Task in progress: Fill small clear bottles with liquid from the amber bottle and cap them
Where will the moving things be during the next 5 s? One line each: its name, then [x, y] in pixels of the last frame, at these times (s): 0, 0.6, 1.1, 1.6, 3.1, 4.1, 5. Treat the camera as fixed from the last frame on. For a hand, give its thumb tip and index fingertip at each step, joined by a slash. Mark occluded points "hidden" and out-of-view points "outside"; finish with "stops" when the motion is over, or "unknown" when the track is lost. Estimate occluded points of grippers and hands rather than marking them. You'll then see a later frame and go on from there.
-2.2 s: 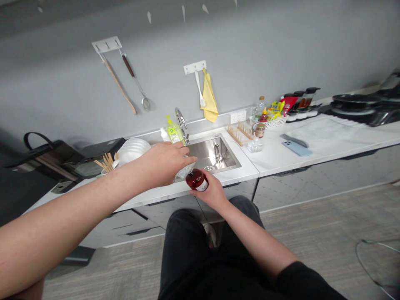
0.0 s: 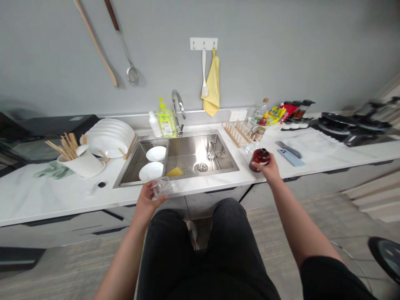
small clear square bottle: [161, 187] [169, 184] [183, 199] [198, 192] [198, 197] [195, 207] [199, 210]
left hand: [169, 194]/[157, 183] [172, 190]/[165, 177] [188, 208]/[181, 189] [102, 187]/[103, 176] unknown
right hand: [252, 163]/[262, 153] [258, 157]/[274, 150] [182, 211]/[187, 186] [194, 201]/[199, 186] [194, 206]/[198, 189] [188, 217]/[195, 194] [191, 221]/[196, 197]

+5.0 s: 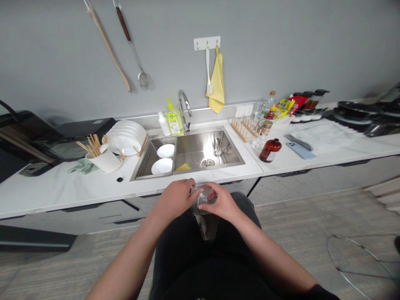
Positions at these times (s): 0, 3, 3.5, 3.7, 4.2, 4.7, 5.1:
small clear square bottle: [257, 146] [257, 146] [257, 146] [257, 146] [237, 141] [194, 182] [193, 184]
white pump cap: hidden hidden hidden hidden [242, 129] [192, 170] [190, 174]
left hand: [198, 194]/[199, 188] [151, 172]/[149, 173] [151, 174]/[151, 176] [151, 174]/[151, 177] [175, 174]/[170, 166] [202, 188]/[192, 173] [200, 190]/[188, 176]

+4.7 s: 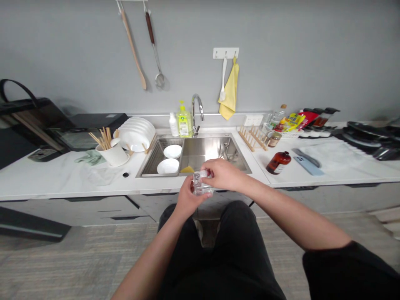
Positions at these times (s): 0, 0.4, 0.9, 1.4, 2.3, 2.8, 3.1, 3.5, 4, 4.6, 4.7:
white pump cap: [203, 173] [202, 177] [205, 178] [206, 178] [210, 179] [212, 179] [212, 179] [213, 179] [219, 168] [223, 168] [221, 171]
left hand: [210, 193]/[200, 177] [208, 195]/[196, 179] [211, 199]/[201, 182] [211, 199]/[201, 181] [214, 201]/[204, 182] [215, 201]/[205, 183] [216, 201]/[206, 182] [215, 202]/[205, 183] [212, 202]/[203, 184] stops
right hand: [203, 179]/[205, 178] [193, 182]/[199, 180] [203, 186]/[205, 170] [205, 186]/[206, 176] [210, 185]/[210, 172] [211, 186]/[214, 175] [205, 187]/[211, 180] [205, 188]/[204, 175] [212, 173]/[212, 164] [218, 174]/[219, 163] [217, 175]/[218, 165]

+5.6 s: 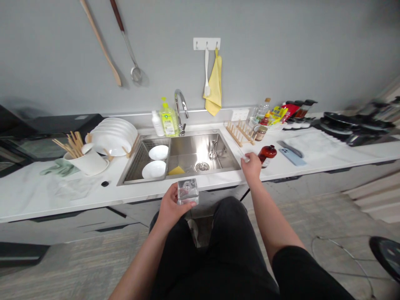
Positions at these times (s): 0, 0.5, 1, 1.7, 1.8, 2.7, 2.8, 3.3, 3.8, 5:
amber bottle: [267, 155] [267, 155] [257, 159] [236, 168] [226, 175] [204, 193] stops
small clear square bottle: [188, 192] [184, 188] [177, 185] [170, 174] [172, 175] [178, 189] stops
left hand: [196, 202]/[186, 186] [192, 197]/[181, 183] [185, 194]/[176, 181] [177, 186]/[170, 170] [180, 188]/[173, 170] [183, 203]/[181, 181] [183, 203]/[182, 181] [181, 200]/[180, 176] [180, 200]/[181, 176] [180, 201]/[183, 175]

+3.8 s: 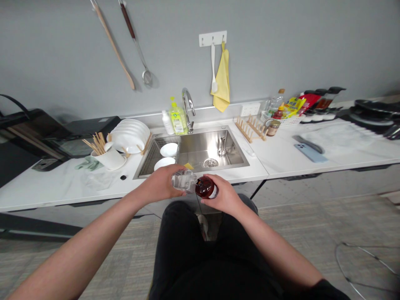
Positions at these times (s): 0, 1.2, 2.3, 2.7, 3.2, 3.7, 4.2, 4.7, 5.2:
right hand: [203, 200]/[202, 176] [203, 201]/[203, 176] [202, 203]/[204, 177] [203, 204]/[203, 178] [202, 206]/[203, 178] stops

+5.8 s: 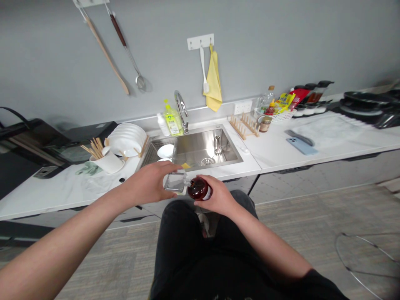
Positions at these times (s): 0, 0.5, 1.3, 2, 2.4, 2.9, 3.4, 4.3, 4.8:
amber bottle: [199, 189] [199, 191] [199, 192] [200, 192] [199, 193] [199, 192] [199, 192] [194, 184] [193, 182]
small clear square bottle: [176, 182] [175, 183] [176, 184] [177, 185] [178, 185] [178, 185] [179, 184] [175, 176] [175, 173]
left hand: [177, 193]/[184, 169] [176, 194]/[185, 170] [175, 195]/[185, 171] [175, 194]/[187, 172] [174, 194]/[188, 173] [173, 191]/[187, 172] [174, 187]/[188, 171] [167, 180]/[186, 163] [162, 179]/[185, 163]
right hand: [196, 204]/[195, 178] [196, 205]/[194, 179] [196, 206]/[195, 180] [196, 207]/[195, 181] [196, 207]/[195, 181] [195, 207]/[195, 180] [195, 207]/[195, 180] [189, 200]/[190, 172] [186, 198]/[189, 169]

